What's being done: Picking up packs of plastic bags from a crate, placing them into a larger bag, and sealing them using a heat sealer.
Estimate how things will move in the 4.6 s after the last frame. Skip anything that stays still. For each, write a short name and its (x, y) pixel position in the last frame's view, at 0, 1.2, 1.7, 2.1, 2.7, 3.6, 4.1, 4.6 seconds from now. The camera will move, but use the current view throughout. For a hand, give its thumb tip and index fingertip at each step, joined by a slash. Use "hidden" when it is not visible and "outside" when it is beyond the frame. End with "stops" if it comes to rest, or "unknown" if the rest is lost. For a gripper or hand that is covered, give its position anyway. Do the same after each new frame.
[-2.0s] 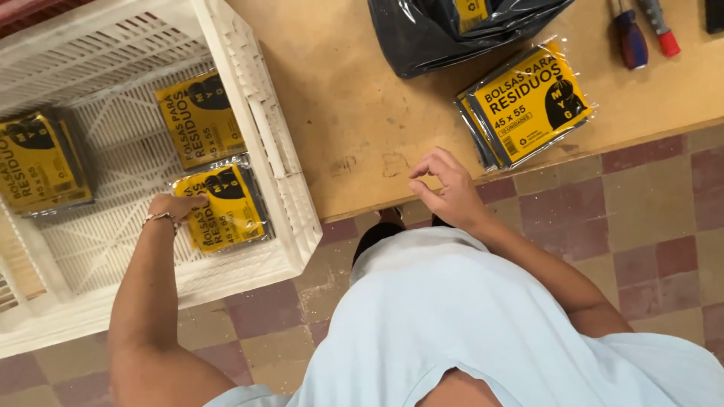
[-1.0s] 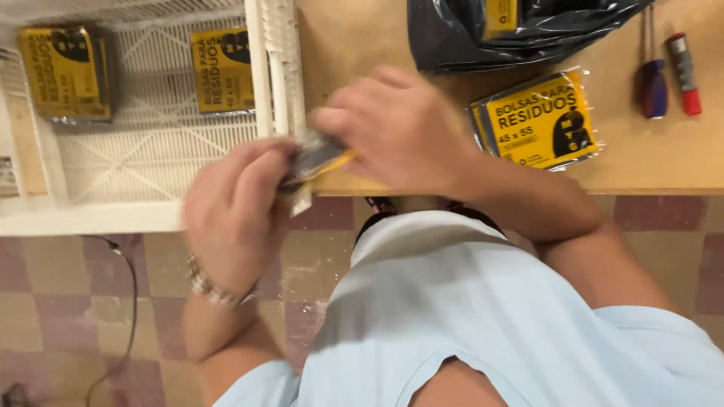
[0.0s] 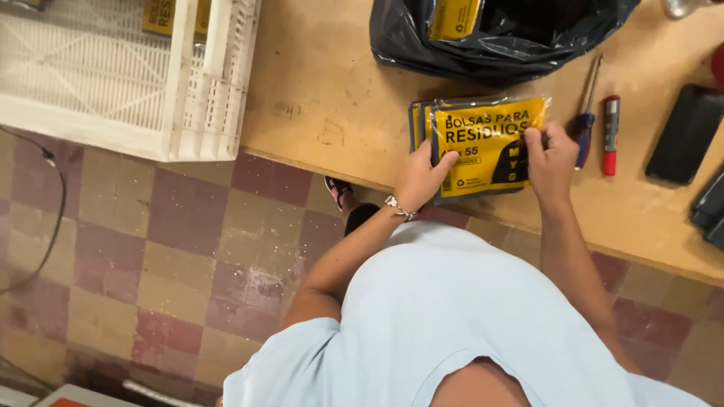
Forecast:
yellow pack of trash bags: (489, 147) hidden hidden hidden (476, 158) stops
yellow pack of trash bags: outside outside outside outside (381, 132) (348, 119) (342, 115) (337, 115)
left hand: (458, 148)/(442, 161) outside outside outside (343, 166)/(334, 129) (313, 102)/(309, 100) (322, 104)/(301, 96) (446, 161)/(433, 148)

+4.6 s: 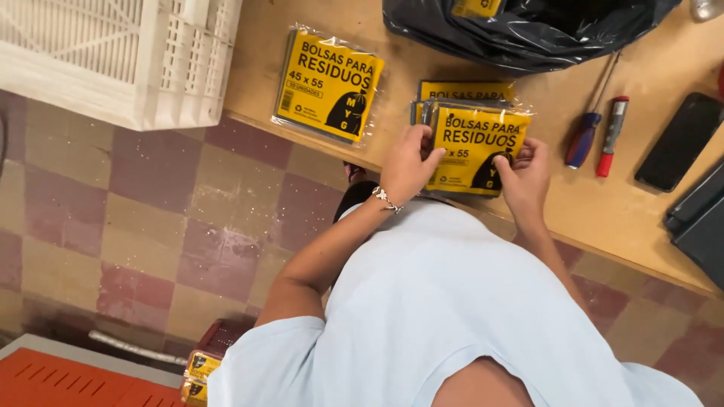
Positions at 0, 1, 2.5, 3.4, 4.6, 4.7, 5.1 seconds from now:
yellow pack of trash bags: (477, 150) (480, 149) (483, 154) (326, 69) (326, 69) (326, 69) hidden
left hand: (443, 151)/(431, 134) (452, 148)/(442, 133) (447, 157)/(438, 140) (411, 150)/(396, 131) (438, 141)/(425, 124) (425, 141)/(413, 124) (282, 48)/(278, 44)
right hand: (496, 159)/(523, 142) (504, 152)/(528, 133) (504, 156)/(521, 140) (471, 136)/(481, 115) (496, 141)/(505, 127) (486, 143)/(496, 129) (367, 75)/(368, 58)

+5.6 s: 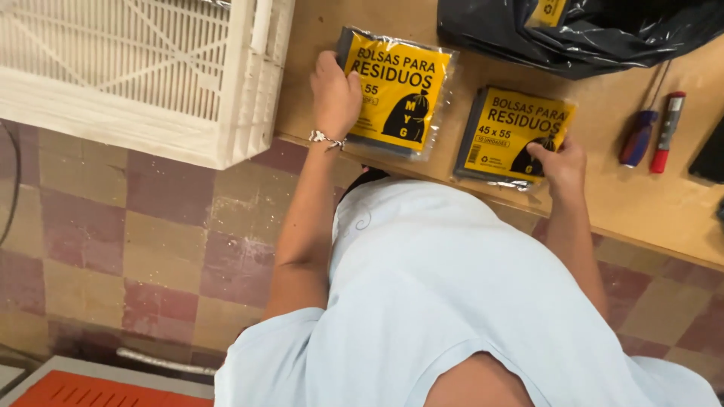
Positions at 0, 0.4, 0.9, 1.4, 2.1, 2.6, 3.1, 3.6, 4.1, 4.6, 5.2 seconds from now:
stack of yellow trash bag packs: (516, 136) (517, 155) (372, 101) (407, 128) (533, 137) (577, 113) (520, 129) (537, 159) (552, 163) (618, 159) outside
left hand: (349, 71)/(339, 60) (355, 68)/(336, 46) (375, 69)/(342, 59) (389, 119)/(362, 94) (457, 145)/(471, 96) (491, 138)/(486, 78) (479, 153)/(463, 120) (498, 157)/(452, 117) (505, 153)/(471, 128) (550, 169)/(523, 121) outside
right hand: (531, 145)/(546, 143) (545, 156)/(559, 131) (411, 109)/(436, 96) (398, 134)/(417, 128) (543, 125)/(531, 107) (560, 125)/(528, 103) (496, 170)/(506, 133) (520, 173)/(520, 136) (531, 153)/(531, 175) (562, 168)/(554, 139) outside

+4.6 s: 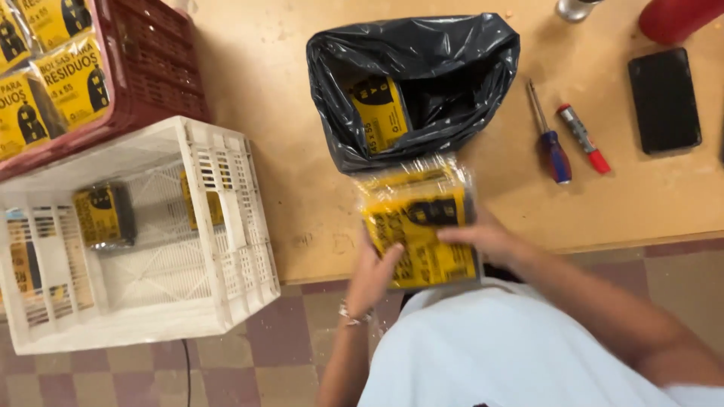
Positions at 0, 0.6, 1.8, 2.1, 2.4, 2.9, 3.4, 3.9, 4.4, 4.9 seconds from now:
black plastic bag: (409, 90) (409, 90) (404, 102) (417, 105) (474, 68) (492, 40) (409, 77) (408, 89) (454, 68) (379, 125)
stack of yellow trash bag packs: (421, 228) (453, 78) (418, 108) (424, 106) (406, 89) (402, 102) (398, 117) (403, 134) (393, 137) (381, 141)
left hand: (410, 246)/(387, 218) (445, 73)/(422, 93) (457, 168)/(461, 152) (463, 145)/(451, 130) (422, 129)/(419, 90) (418, 124)/(405, 130) (402, 168)/(385, 177) (405, 138)/(401, 120) (405, 154)/(412, 135) (361, 183)/(352, 169)
right hand: (425, 239)/(432, 213) (450, 80)/(470, 72) (443, 95)/(456, 82) (471, 71)/(468, 79) (460, 5)/(452, 13) (446, 164)/(415, 128) (479, 84)/(479, 95) (452, 98)/(460, 107) (425, 85)/(445, 106) (452, 166)/(428, 143)

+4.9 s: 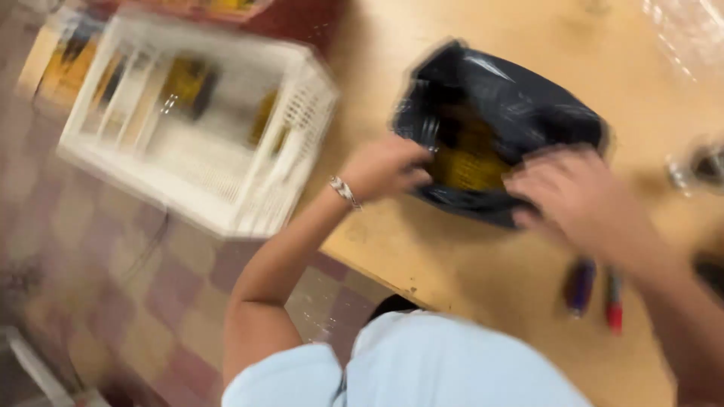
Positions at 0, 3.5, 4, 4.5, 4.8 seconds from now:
black plastic bag: (498, 136) hidden hidden hidden (363, 128)
bundle of yellow trash bag packs: (188, 87) hidden hidden (234, 147) (322, 220)
left hand: (427, 178)/(426, 162) (3, 262)/(9, 260) (23, 254)/(29, 249) (55, 221)/(66, 215) (188, 158)/(198, 154)

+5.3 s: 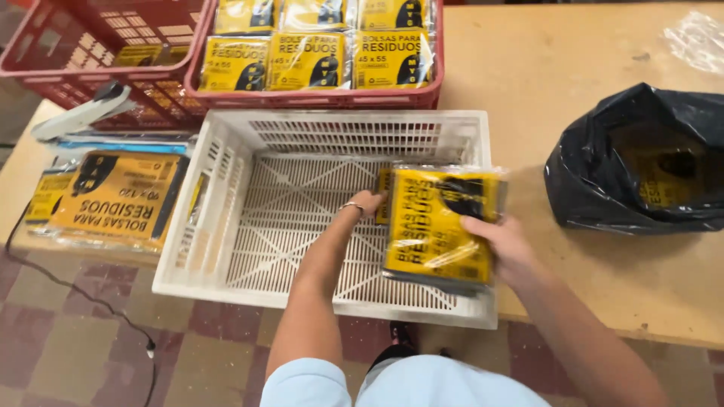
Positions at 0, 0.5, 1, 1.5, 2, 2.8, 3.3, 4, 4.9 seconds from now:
black plastic bag: (639, 158) (639, 158) (639, 158) (721, 161) (665, 171) (695, 156) (717, 95) (711, 87) (715, 93)
bundle of yellow trash bag packs: (443, 226) (411, 192) (423, 194) (405, 195) stops
left hand: (384, 200)/(376, 206) (398, 203)/(378, 202) (423, 195)/(404, 190) (642, 239)/(667, 197) (565, 205)/(553, 190) (568, 161)/(556, 174) (595, 82)/(580, 95) (645, 109)/(644, 111) (685, 168)/(679, 159)
right hand: (455, 221)/(464, 203) (436, 187)/(447, 167) (583, 238)/(585, 230) (676, 226)/(686, 192) outside outside outside (721, 88)/outside (703, 196)/(698, 188)

